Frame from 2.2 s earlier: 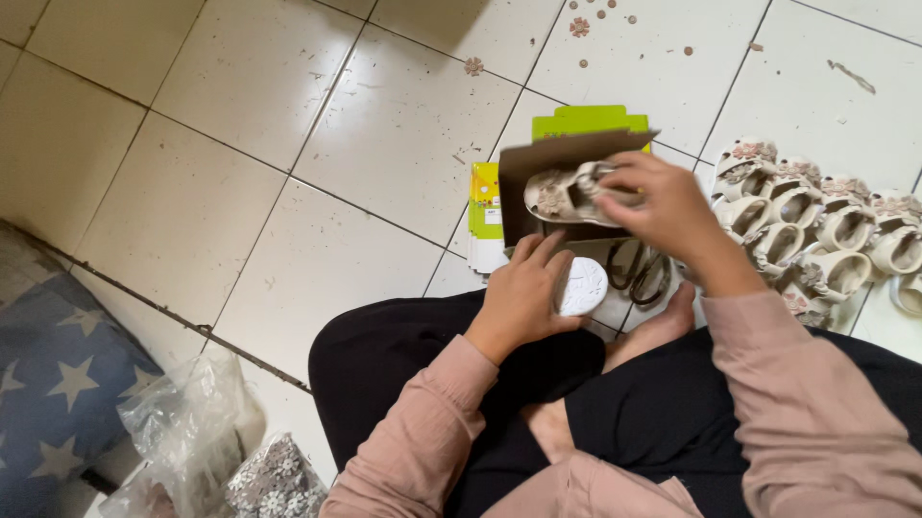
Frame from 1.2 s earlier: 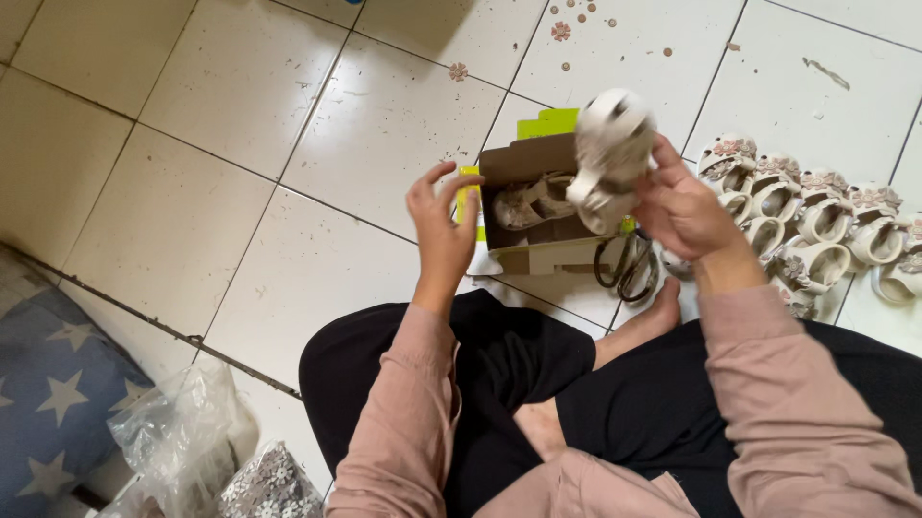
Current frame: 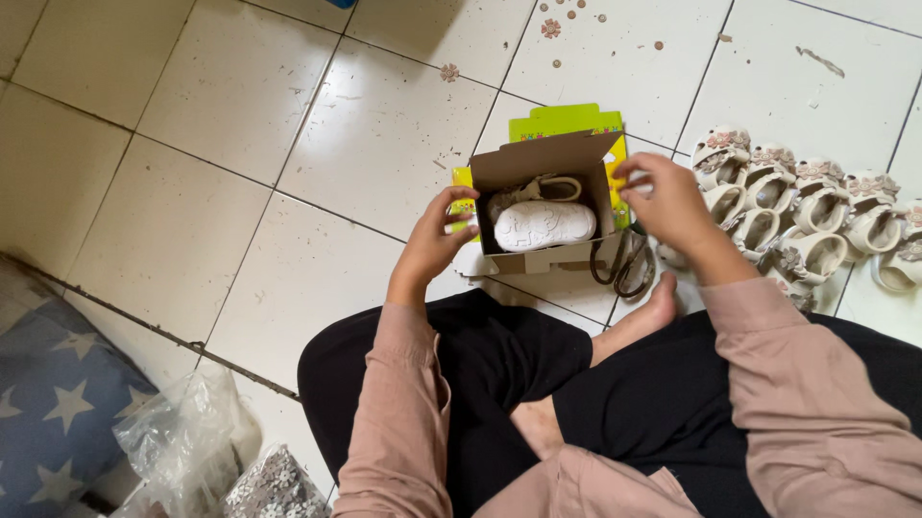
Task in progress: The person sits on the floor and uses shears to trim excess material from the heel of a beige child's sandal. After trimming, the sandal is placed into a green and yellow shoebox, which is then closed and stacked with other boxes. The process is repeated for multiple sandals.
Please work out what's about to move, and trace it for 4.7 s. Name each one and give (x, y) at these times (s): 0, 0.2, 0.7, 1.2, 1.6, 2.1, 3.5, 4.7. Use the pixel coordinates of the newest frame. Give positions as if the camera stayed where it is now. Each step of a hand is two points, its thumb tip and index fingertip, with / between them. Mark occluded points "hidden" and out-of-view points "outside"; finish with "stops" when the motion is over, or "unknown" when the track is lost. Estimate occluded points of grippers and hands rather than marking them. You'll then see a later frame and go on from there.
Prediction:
green and yellow shoebox: (545, 199) (547, 199) (556, 196) (551, 213) (549, 208) (548, 210) outside hidden
green and yellow shoebox: (565, 121) (565, 121) (565, 121) (565, 121) (565, 121) (565, 121) (600, 202) (588, 217)
left hand: (480, 234)/(475, 200) (504, 234)/(490, 216) (513, 235)/(470, 178) (560, 260)/(551, 197) (549, 250)/(543, 200) (525, 243)/(540, 200) (544, 263)/(522, 219) (532, 265)/(492, 236)
right hand: (617, 195)/(607, 177) (593, 213)/(594, 189) (593, 228)/(622, 155) (558, 269)/(549, 194) (570, 252)/(553, 191) (574, 249)/(543, 201) outside (629, 249)/(642, 223)

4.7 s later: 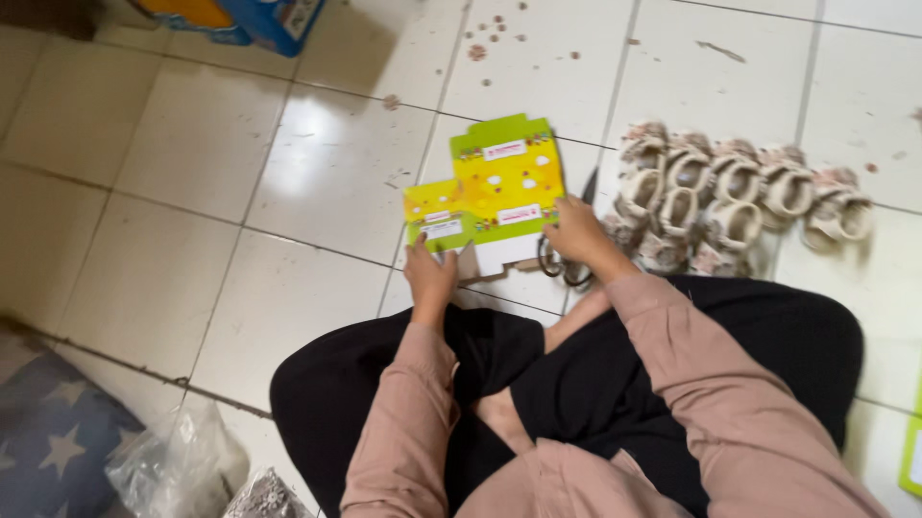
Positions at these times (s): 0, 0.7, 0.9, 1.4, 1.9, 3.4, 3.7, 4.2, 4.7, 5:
green and yellow shoebox: (493, 194) (489, 176) (491, 172) (480, 115) (448, 139) (475, 196) (477, 186) (482, 198) (472, 203) (464, 181)
left hand: (457, 246)/(419, 224) (446, 247)/(411, 203) (422, 234)/(376, 196) (467, 226)/(416, 203) (457, 235)/(439, 212) (471, 232)/(424, 185) (448, 200)/(411, 159) (447, 201)/(424, 178) (446, 203)/(420, 181) (449, 204)/(428, 172)
right hand: (534, 219)/(544, 195) (538, 216)/(546, 191) (533, 214)/(541, 197) (490, 252)/(492, 221) (535, 212)/(532, 195) (538, 174)/(530, 151) (528, 143)/(524, 129) (510, 145)/(524, 140) (496, 197)/(510, 167) (518, 209)/(517, 200)

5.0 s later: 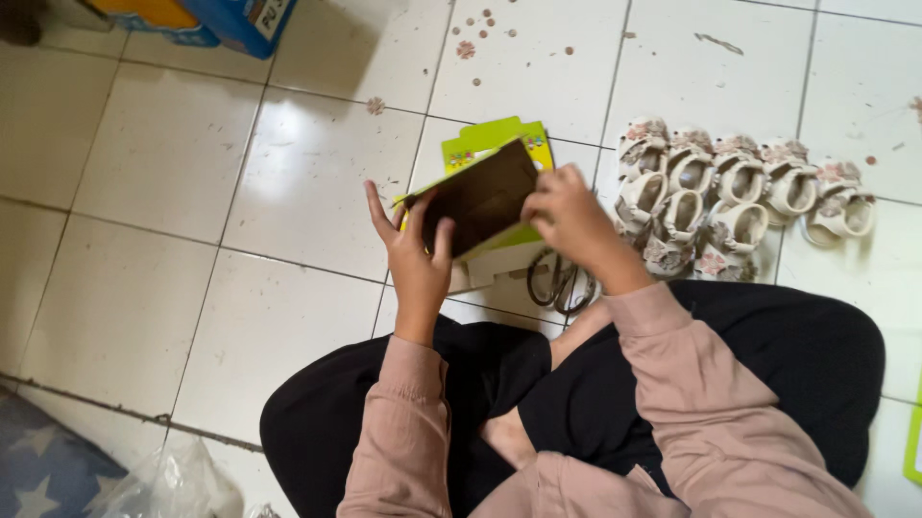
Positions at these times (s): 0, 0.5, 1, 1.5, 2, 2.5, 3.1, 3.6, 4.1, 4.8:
green and yellow shoebox: (473, 206) (475, 209) (516, 204) stops
beige child's sandal with flowers: (838, 203) (838, 203) (837, 202) (782, 183) (613, 251) (500, 296) (497, 270) (527, 277) (509, 273) (500, 272)
beige child's sandal with flowers: (730, 242) (730, 242) (730, 242) (730, 242) (747, 250) (693, 258) (544, 331) stops
large black shears: (566, 270) (566, 270) (566, 270) (566, 270) (566, 270) (566, 270) (566, 270) (566, 270) (591, 259) (574, 301)
left hand: (452, 228)/(429, 194) (468, 243)/(428, 182) (445, 224)/(429, 200) (631, 241)/(643, 222) (560, 228)/(640, 221) (441, 290)/(515, 261) (493, 294)/(466, 233) (525, 290)/(500, 238) (514, 290)/(476, 231) (480, 274)/(493, 243)
right hand: (528, 227)/(526, 217) (467, 246)/(485, 241) (829, 226)/(849, 212) (827, 229)/(817, 229) (775, 235)/(767, 229) (715, 243)/(718, 241) (550, 270)/(544, 261) (547, 288)/(548, 280) (571, 282)/(597, 255) (571, 347)/(587, 290)

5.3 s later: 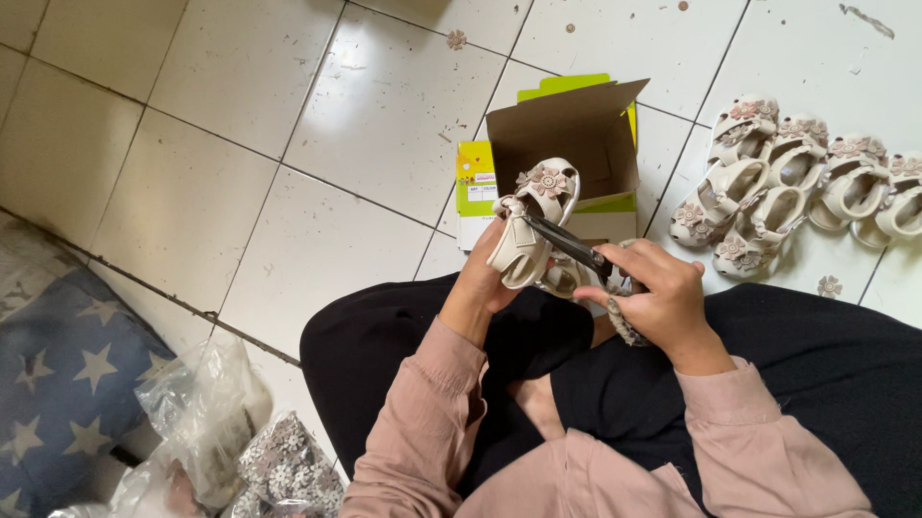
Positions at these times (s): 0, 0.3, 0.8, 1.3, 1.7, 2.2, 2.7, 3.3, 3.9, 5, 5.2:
beige child's sandal with flowers: (534, 222) (536, 225) (535, 226) (533, 225) (535, 226) (533, 223) (532, 226) (525, 214) (498, 202) (421, 192) (449, 209)
large black shears: (594, 260) (594, 257) (594, 255) (597, 253) (595, 259) (592, 260) (592, 256) (594, 263) (592, 264) (563, 260) (569, 259)
left hand: (516, 216)/(538, 208) (510, 218)/(537, 213) (511, 216)/(539, 213) (508, 211)/(541, 212) (510, 210)/(546, 214) (506, 209)/(540, 209) (503, 212)/(537, 213) (515, 219)/(504, 177) (512, 218)/(467, 165) (439, 196)/(376, 175) (447, 206)/(410, 185)
right hand: (575, 297)/(601, 249) (578, 286)/(605, 246) (581, 275)/(609, 246) (582, 275)/(611, 246) (577, 290)/(598, 248) (576, 287)/(599, 247) (581, 272)/(605, 249) (582, 280)/(604, 251) (577, 288)/(598, 251) (574, 276)/(568, 248) (571, 277)/(570, 247)

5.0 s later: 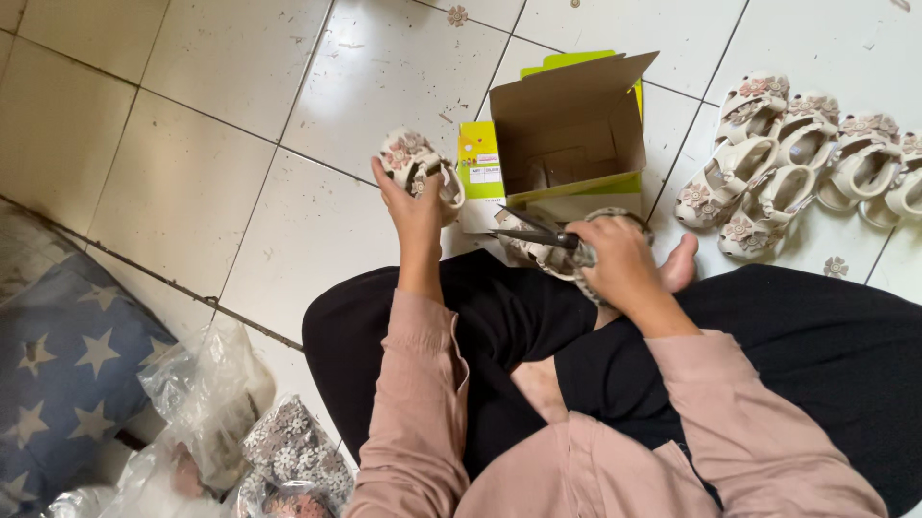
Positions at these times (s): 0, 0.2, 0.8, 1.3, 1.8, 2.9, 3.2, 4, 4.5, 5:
beige child's sandal with flowers: (421, 173) (450, 190) (442, 194) stops
beige child's sandal with flowers: (540, 248) (540, 248) (557, 199) (499, 164) (482, 168) (488, 169) (487, 169) (497, 172) (473, 179) (521, 181)
large black shears: (565, 240) (571, 239) (644, 225) (617, 262) (606, 280) (603, 276) (606, 276) (603, 276) (589, 246) (555, 265)
left hand: (439, 176)/(375, 155) (447, 187)/(410, 166) (509, 186)/(533, 149) (493, 172)/(499, 137) (499, 193)/(485, 139) (491, 190)/(496, 139) (487, 189)/(492, 139) (491, 194)/(501, 141) (416, 171)/(502, 140) (488, 184)/(498, 151)
right hand: (576, 257)/(570, 228) (572, 258)/(571, 227) (624, 243)/(619, 221) (692, 279)/(597, 279) (705, 265)/(602, 314) (680, 279)/(592, 304) (695, 284)/(593, 301) (700, 270)/(596, 307) (607, 276)/(600, 242) (589, 240)/(602, 207)

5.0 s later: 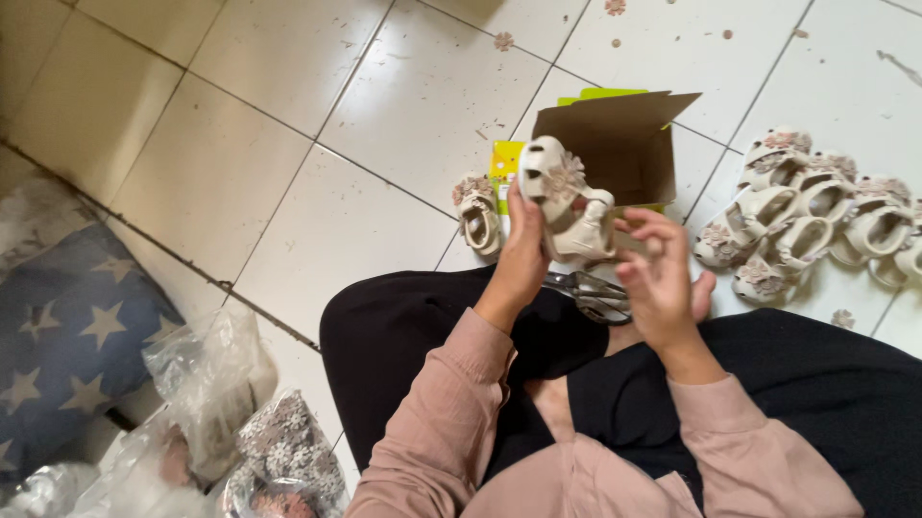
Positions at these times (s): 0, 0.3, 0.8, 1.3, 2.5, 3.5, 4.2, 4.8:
green and yellow shoebox: (608, 151) (608, 151) (580, 162) (588, 183) (601, 193) (606, 199) stops
beige child's sandal with flowers: (478, 214) (478, 214) (478, 214) (471, 208) (596, 200) (599, 213) (599, 213) hidden
beige child's sandal with flowers: (563, 199) (673, 165) (567, 178) (588, 180) (588, 180) (588, 180) (588, 180) hidden
left hand: (530, 199)/(538, 170) (551, 183)/(550, 155) (544, 218)/(536, 132) (488, 195)/(463, 159) (543, 224)/(551, 157) (545, 214)/(548, 165) (555, 218)/(536, 190) (596, 251)/(601, 190)
right hand: (620, 262)/(635, 233) (712, 204)/(697, 183) (591, 182)/(586, 171) (622, 187)/(623, 178) (609, 228)/(596, 189) (642, 211)/(631, 188) (643, 214)/(686, 160) (609, 247)/(613, 179)

